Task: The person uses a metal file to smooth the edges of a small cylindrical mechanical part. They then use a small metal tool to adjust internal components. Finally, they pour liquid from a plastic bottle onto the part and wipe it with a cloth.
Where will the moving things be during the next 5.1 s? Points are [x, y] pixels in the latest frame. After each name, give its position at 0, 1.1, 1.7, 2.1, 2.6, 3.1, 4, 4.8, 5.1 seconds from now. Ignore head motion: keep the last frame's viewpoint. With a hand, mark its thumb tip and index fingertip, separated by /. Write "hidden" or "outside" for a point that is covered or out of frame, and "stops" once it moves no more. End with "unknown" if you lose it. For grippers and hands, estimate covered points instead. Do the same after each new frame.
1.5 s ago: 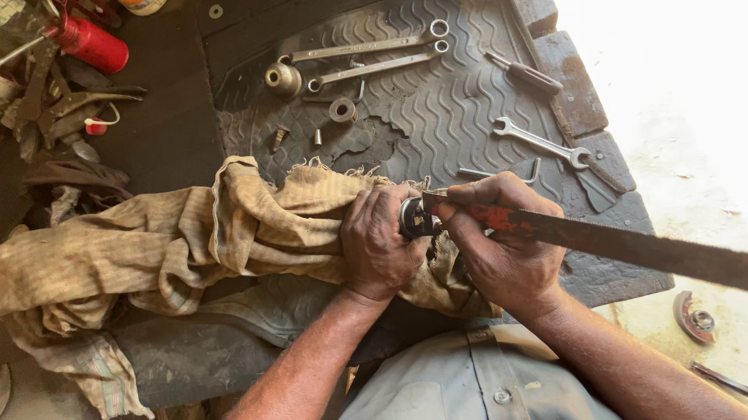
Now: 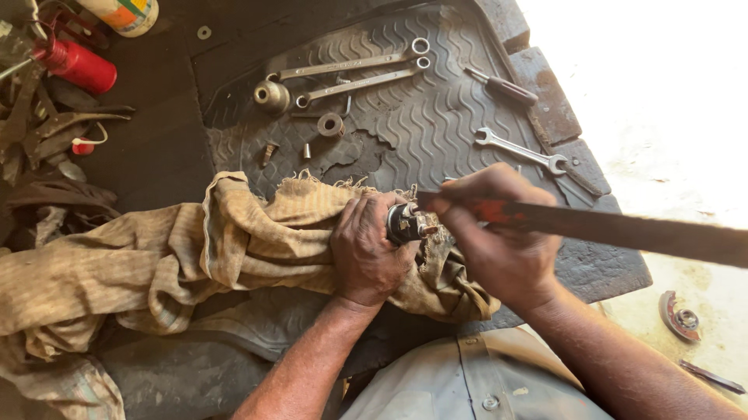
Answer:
black and silver cylindrical solenoid: [406, 223] [419, 220] [419, 214] [407, 218] [376, 188] [438, 195] [436, 204] stops
long flat file blade with red paint: [602, 228] [613, 178] [600, 187] [585, 191] [575, 188] [655, 153] [622, 158] [638, 166] [603, 189]
left hand: [418, 225]/[401, 203] [422, 226]/[409, 194] [422, 215]/[408, 194] [419, 221]/[404, 197] [418, 184]/[383, 169] [468, 200]/[445, 168] [469, 212]/[443, 184] stops
right hand: [438, 202]/[442, 202] [455, 198]/[455, 192] [438, 184]/[448, 186] [463, 193]/[467, 182] [469, 203]/[460, 193] [547, 171]/[540, 150] [493, 178]/[494, 168] [516, 169]/[519, 152] [488, 191]/[489, 175]

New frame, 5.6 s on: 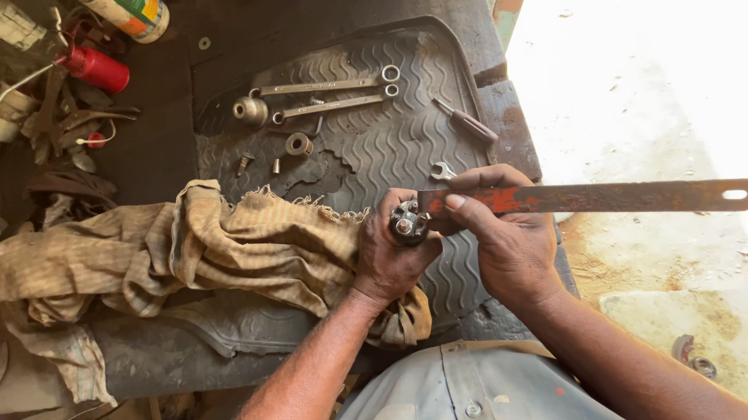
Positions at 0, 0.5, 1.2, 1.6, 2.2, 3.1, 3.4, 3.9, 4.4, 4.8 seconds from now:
black and silver cylindrical solenoid: [408, 223] [410, 221] [405, 221] [409, 218] [413, 214] [319, 214] [252, 222] [392, 225] [402, 214] [427, 206]
long flat file blade with red paint: [590, 197] [595, 165] [594, 210] [583, 188] [570, 202] [622, 160] [600, 158] [538, 70] [575, 245] [589, 233]
tan striped cloth: [199, 247] [199, 247] [199, 247] [199, 247] [199, 247] [172, 255] [163, 250] [152, 255] stops
long L-shaped hex key: [436, 215] [436, 215] [436, 215] [436, 215] [436, 215] [436, 215] [436, 215] [408, 172] [413, 162] [413, 162]
left hand: [438, 236]/[419, 204] [439, 231]/[421, 206] [436, 234]/[417, 204] [440, 231]/[419, 201] [441, 228]/[424, 195] [353, 228]/[337, 206] [281, 228]/[264, 211] [427, 246]/[405, 211] [424, 236]/[419, 198] [457, 208]/[431, 187]
right hand: [455, 198]/[457, 186] [469, 173]/[476, 161] [461, 204]/[464, 200] [456, 186]/[459, 178] [463, 192]/[466, 180] [494, 151]/[494, 137] [492, 183]/[491, 179] [437, 115]/[434, 114] [469, 229]/[471, 217] [481, 227]/[474, 219]

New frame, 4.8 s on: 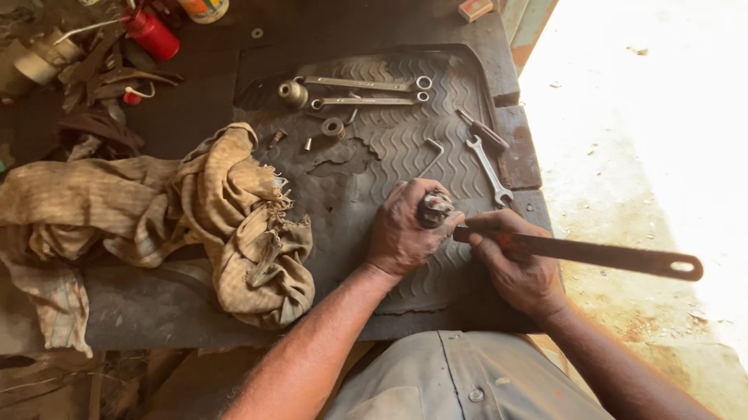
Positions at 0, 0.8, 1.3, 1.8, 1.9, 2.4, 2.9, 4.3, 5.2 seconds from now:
black and silver cylindrical solenoid: [434, 209] [420, 208] [422, 204] [396, 192] [397, 194] [400, 194] [417, 192] [415, 200] [402, 194]
long flat file blade with red paint: [573, 250] [462, 240] [459, 240] [559, 212] [543, 207] [496, 212] [490, 233] [480, 221] [491, 217]
left hand: [460, 215]/[440, 192] [443, 216]/[425, 191] [443, 215]/[426, 189] [433, 196]/[406, 180] [433, 198]/[408, 182] [440, 201]/[409, 185] [446, 200]/[423, 178] [440, 208]/[419, 186] [435, 198]/[412, 187]
right hand: [478, 236]/[473, 228] [475, 269]/[464, 229] [472, 262]/[452, 241] [553, 243]/[506, 239] [528, 230]/[497, 225] [496, 241]/[494, 213] [486, 251]/[481, 211] [487, 243]/[473, 210] [501, 226]/[475, 208]

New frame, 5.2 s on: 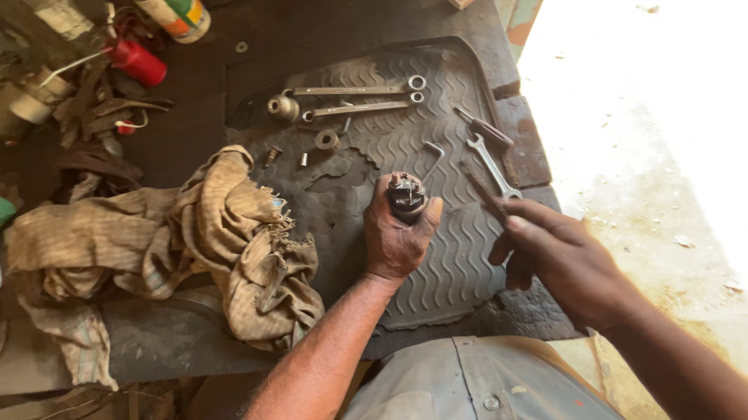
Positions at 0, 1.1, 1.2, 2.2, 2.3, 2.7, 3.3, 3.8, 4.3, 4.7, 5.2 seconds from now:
black and silver cylindrical solenoid: [406, 197] [402, 218] [403, 218] [394, 216] [392, 214] [396, 216] [401, 219] [398, 222] [397, 223] [394, 217] [398, 217]
long flat file blade with red paint: [500, 212] [634, 176] [616, 207] [473, 228] [468, 225] [500, 256] [453, 232] [446, 235] [443, 233] [441, 228] [533, 214]
left hand: [440, 199]/[416, 189] [419, 238]/[393, 200] [420, 240]/[395, 204] [421, 226]/[395, 201] [420, 224]/[393, 199] [421, 226]/[395, 198] [429, 230]/[402, 201] [427, 238]/[406, 203] [423, 245]/[410, 207] [421, 237]/[405, 201] [420, 235]/[408, 202]
right hand: [511, 221]/[484, 204] [617, 193]/[601, 178] [601, 208]/[590, 191] [492, 242]/[474, 212] [481, 242]/[471, 210] [449, 263]/[438, 219] [462, 242]/[450, 214] [453, 242]/[443, 220] [446, 238]/[435, 219] [452, 234]/[444, 214] [456, 240]/[443, 209]

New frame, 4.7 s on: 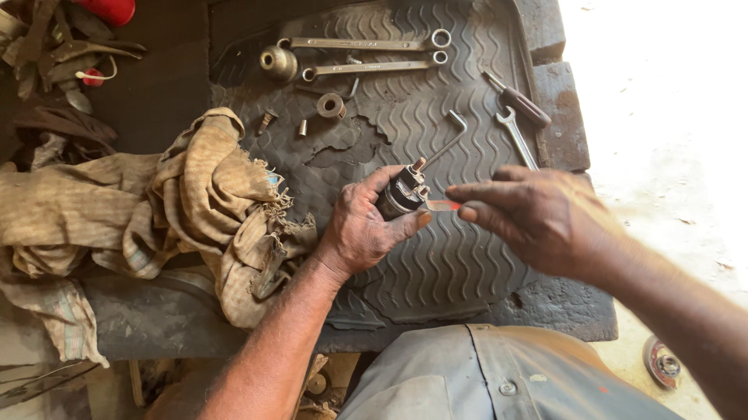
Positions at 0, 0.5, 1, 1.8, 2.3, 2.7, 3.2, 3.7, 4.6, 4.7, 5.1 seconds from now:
black and silver cylindrical solenoid: [402, 194] [406, 193] [402, 188] [400, 183] [396, 181] [415, 186] [406, 183] [413, 180] [418, 183] stops
long flat file blade with red paint: [452, 207] [559, 199] [447, 201] [520, 214] [428, 195] [538, 200] [445, 201] [534, 210] [562, 198] [565, 201] [555, 217]
left hand: [432, 218]/[416, 176] [430, 215]/[418, 177] [431, 212]/[415, 170] [428, 205]/[414, 167] [427, 199]/[406, 164] [435, 218]/[424, 182] [430, 212]/[418, 178] [435, 209]/[418, 173] [439, 206]/[423, 172] stops
right hand: [466, 215]/[457, 191] [470, 223]/[457, 187] [455, 205]/[460, 198] [450, 215]/[436, 181] [434, 211]/[423, 172] [456, 210]/[436, 182] [456, 213]/[438, 189] [463, 200]/[458, 180] [467, 193]/[458, 184] [474, 191]/[470, 190] [481, 211]/[455, 180]

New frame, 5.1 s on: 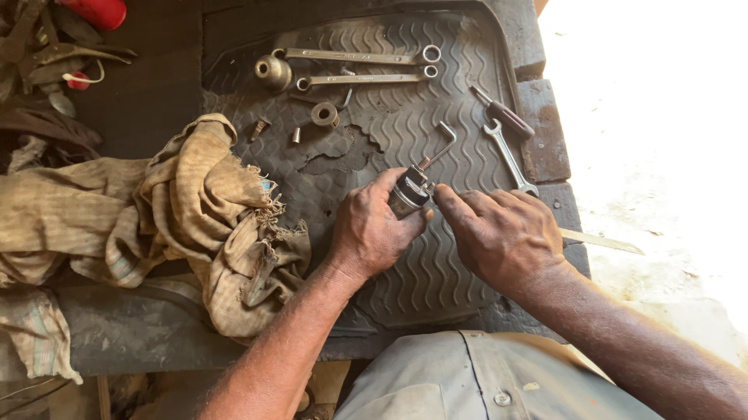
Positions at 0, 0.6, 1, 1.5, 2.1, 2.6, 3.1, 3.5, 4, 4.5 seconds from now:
long flat file blade with red paint: [538, 225] [519, 228] [517, 230] [510, 235] [445, 196] [537, 227] [497, 255] [515, 242] [517, 237] [521, 235]
left hand: [432, 211]/[415, 180] [429, 205]/[407, 175] [429, 203]/[407, 175] [425, 202]/[405, 175] [438, 212]/[421, 174] [438, 211]/[425, 183] [435, 207]/[420, 180] [438, 212]/[423, 191] stops
right hand: [468, 220]/[443, 190] [453, 215]/[436, 181] [450, 213]/[437, 179] [443, 208]/[434, 175] [459, 206]/[452, 194] [453, 205]/[448, 189] [442, 209]/[440, 190] [450, 212]/[448, 184] [449, 220]/[443, 187] [449, 221]/[441, 188]

